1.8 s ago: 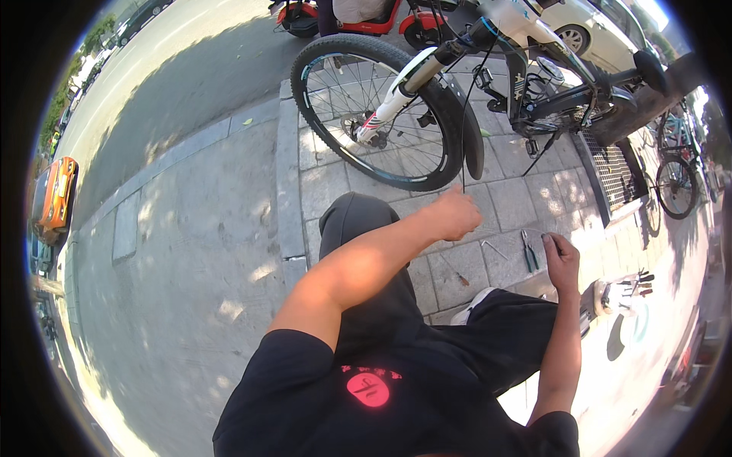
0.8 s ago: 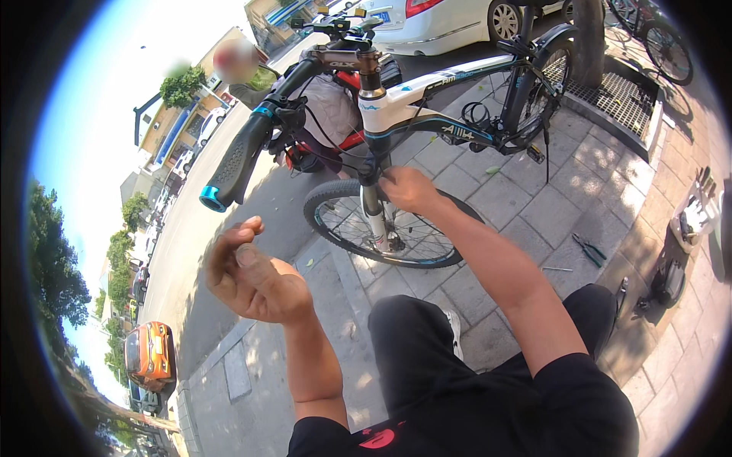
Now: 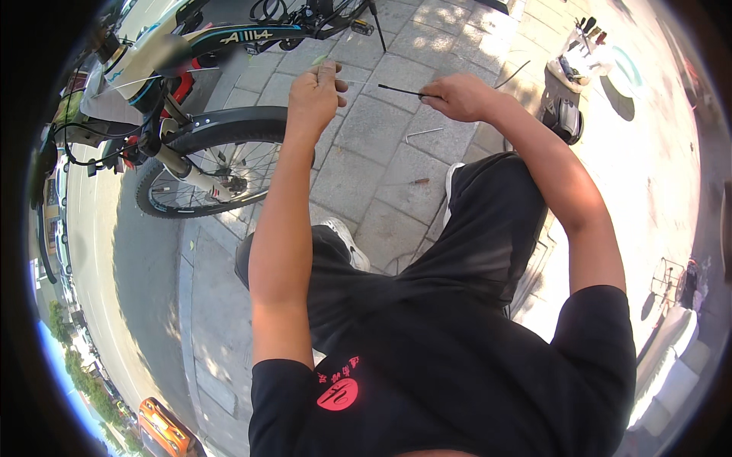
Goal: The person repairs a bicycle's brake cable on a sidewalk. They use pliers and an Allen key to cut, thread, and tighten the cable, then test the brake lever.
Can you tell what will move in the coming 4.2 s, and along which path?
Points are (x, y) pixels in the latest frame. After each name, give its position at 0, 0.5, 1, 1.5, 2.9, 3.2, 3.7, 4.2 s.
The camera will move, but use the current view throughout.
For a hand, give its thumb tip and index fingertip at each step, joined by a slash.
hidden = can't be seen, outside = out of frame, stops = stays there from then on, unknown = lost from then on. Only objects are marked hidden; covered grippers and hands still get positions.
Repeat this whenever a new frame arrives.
black cable housing: (463, 98) (560, 74) (441, 81) (473, 57) (370, 80) (377, 74) (394, 86) (399, 88)
thin silver brake wire: (217, 70) (339, 124) (311, 136) (284, 149) hidden hidden hidden hidden
left hand: (337, 61)/(341, 75) (185, 211)/(200, 223) (339, 144)/(320, 120) (241, 202)/(245, 206) (339, 151)/(342, 144) (350, 160)/(352, 151) (360, 174)/(359, 165) (363, 178)/(362, 171)
right hand: (429, 101)/(431, 97) (556, 75)/(553, 72) (424, 88)/(411, 79) (450, 67)/(442, 60) (363, 128)/(361, 111) (385, 74)/(374, 53) (400, 42)/(397, 31) (388, 43)/(377, 38)

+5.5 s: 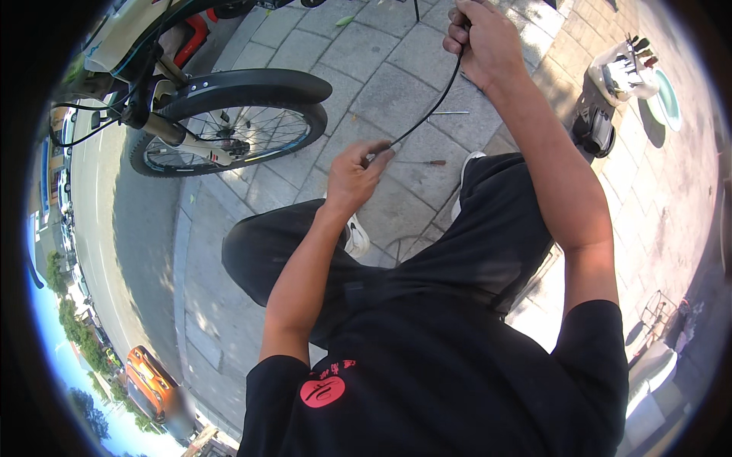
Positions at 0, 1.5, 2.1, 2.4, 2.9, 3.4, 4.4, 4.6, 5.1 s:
black cable housing: (456, 69) (536, 52) (378, 79) (371, 81) (368, 83) (361, 52) (424, 57) (412, 52) (431, 24)
left hand: (391, 155)/(386, 144) (337, 163)/(331, 161) (327, 117)/(331, 114) (331, 107)/(335, 104) (340, 97)/(342, 95) (303, 89)/(307, 80) (293, 79)/(290, 71) (301, 83)/(302, 74) (320, 78)/(322, 73)
right hand: (453, 0)/outside (561, 10)/(555, 7) (352, 92)/(358, 91) (347, 95)/(352, 94) (346, 92)/(354, 89) (362, 62)/(359, 46) (330, 48)/(330, 36) (305, 33)/(304, 24) (303, 10)/outside

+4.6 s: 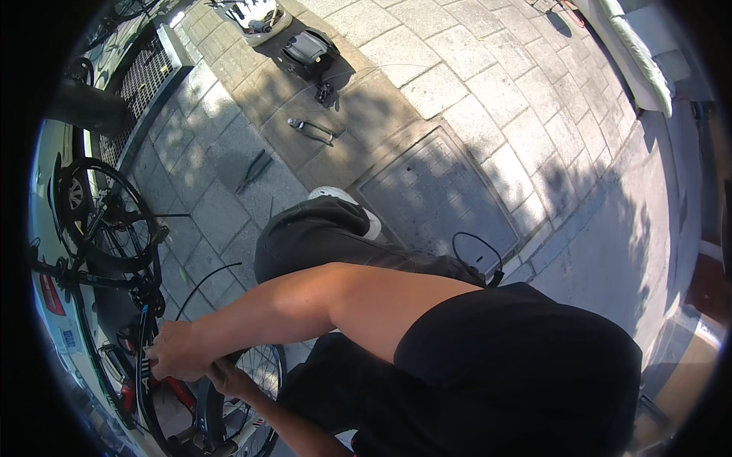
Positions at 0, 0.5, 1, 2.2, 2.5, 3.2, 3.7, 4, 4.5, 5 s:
black cable housing: (190, 297) (171, 265) (175, 238) (171, 222) (170, 229) (171, 284) (176, 336) (172, 336) (174, 332) (186, 325)
left hand: (213, 356)/(208, 352) (212, 344)/(209, 339) (210, 328)/(202, 323) (193, 352)/(192, 348) (195, 371)/(194, 370) (215, 397)/(209, 392) (221, 392)/(214, 389) (219, 394)/(211, 391) (219, 393)/(212, 390) (228, 375)/(214, 373)
right hand: (174, 377)/(169, 372) (161, 373)/(152, 370) (155, 358)/(150, 351) (171, 330)/(166, 326) (176, 330)/(173, 329) (189, 355)/(190, 351) (188, 359)/(184, 358) (185, 355)/(181, 357) (188, 355)/(185, 356) (208, 355)/(203, 358)

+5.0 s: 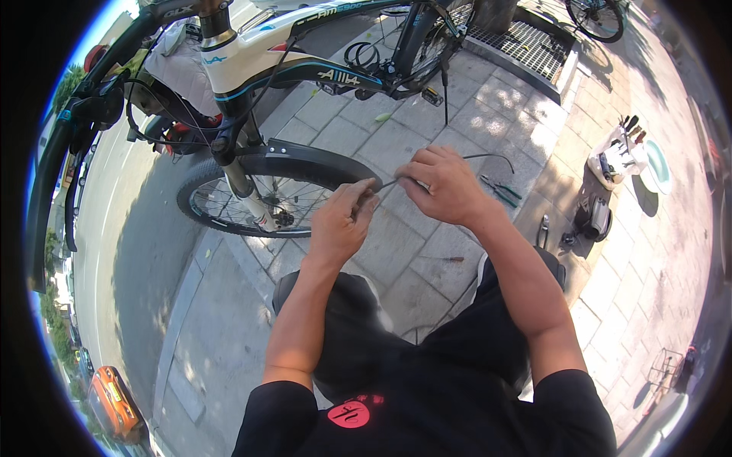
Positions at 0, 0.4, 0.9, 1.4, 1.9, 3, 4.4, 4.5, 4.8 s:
black cable housing: (448, 162) (465, 164) (480, 170) (481, 178) (474, 175) (500, 177) (440, 176) (437, 176) (422, 158)
thin silver brake wire: (368, 195) (372, 214) (371, 219) (369, 225) (375, 225) (374, 212) hidden hidden hidden
left hand: (373, 203)/(369, 184) (358, 219)/(359, 207) (355, 234)/(354, 225) (355, 236)/(354, 226) (366, 238)/(366, 231) (363, 217)/(360, 211) (380, 219)/(380, 205) (380, 216)/(380, 202) (341, 206)/(344, 201)
right hand: (409, 183)/(404, 176) (425, 183)/(421, 179) (440, 189)/(436, 184) (443, 196)/(440, 193) (438, 196)/(435, 191) (428, 199)/(425, 193) (399, 214)/(399, 212) (395, 216)/(395, 214) (463, 165)/(464, 158)

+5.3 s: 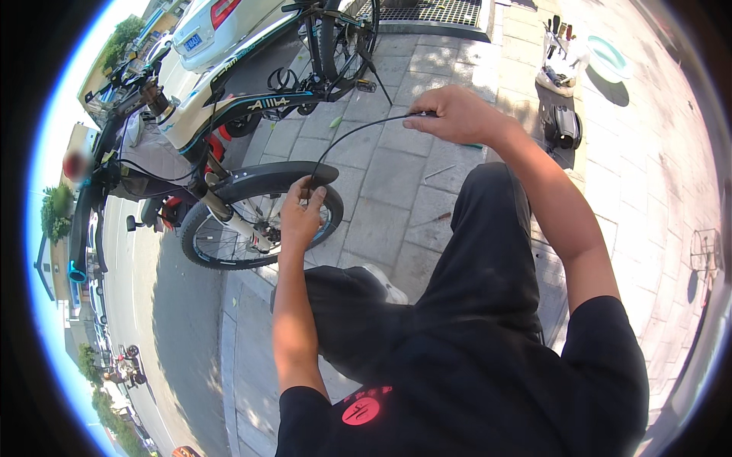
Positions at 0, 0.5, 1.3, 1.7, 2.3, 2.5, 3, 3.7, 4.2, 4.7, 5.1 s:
black cable housing: (357, 129) (353, 141) (334, 97) (377, 38) (307, 72) (260, 70) (229, 113) (190, 163) (182, 167) (179, 168) (177, 173)
thin silver brake wire: hidden hidden (255, 154) (256, 95) (462, 93) (456, 97) (426, 146) (386, 171) (384, 171) (357, 166) (350, 202)
left hand: (317, 187)/(314, 181) (326, 173)/(324, 166) (325, 105)/(321, 105) (369, 52)/(366, 45) (289, 89)/(282, 77) (241, 85)/(233, 75) (175, 123)/(162, 132) (134, 156)/(129, 153) (130, 154)/(125, 152) (125, 157)/(121, 152) (119, 159)/(117, 156)
right hand: (409, 125)/(414, 114) (700, 98)/(704, 106) (703, 228)/(704, 240) (635, 153)/(634, 147) (501, 104)/(494, 110) (528, 117)/(523, 122) (483, 143)/(489, 149) (442, 128)/(449, 133) (428, 133)/(434, 137) (399, 119)/(404, 123) (389, 136)/(393, 140)

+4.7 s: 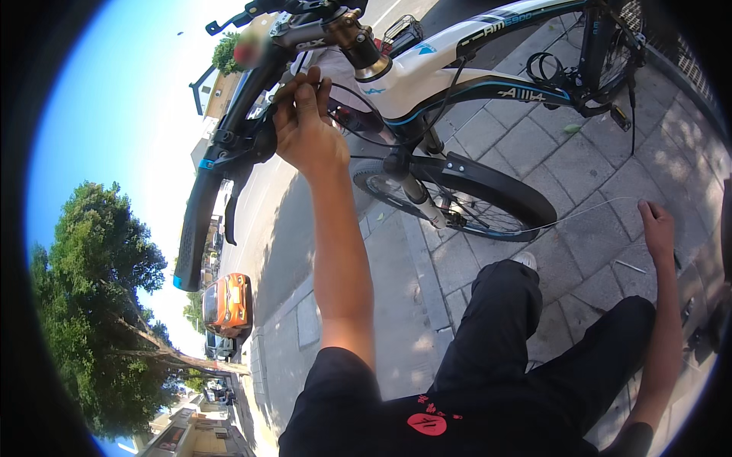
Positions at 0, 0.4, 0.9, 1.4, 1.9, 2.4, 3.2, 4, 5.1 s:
black cable housing: (383, 131) (379, 138) (389, 137) (400, 134) (398, 126) (386, 121) (419, 123) (408, 129) (418, 141)
thin silver brake wire: (578, 213) (548, 245) (578, 228) (581, 225) (580, 225) (566, 228) (516, 295) hidden hidden
left hand: (305, 90)/(299, 82) (293, 96)/(289, 91) (299, 103)/(291, 92) (360, 105)/(360, 97) (342, 90)/(337, 84) (338, 89)/(336, 86) (334, 91)/(329, 84) (354, 102)/(345, 87) (382, 122)/(374, 103)
right hand: (642, 202)/(643, 205) (624, 212)/(624, 216) (643, 203)/(645, 206) (640, 218)/(644, 224) (639, 223)/(645, 230) (630, 213)/(636, 219) (461, 174)/(448, 164) (441, 165)/(431, 152) (518, 124)/(522, 126)

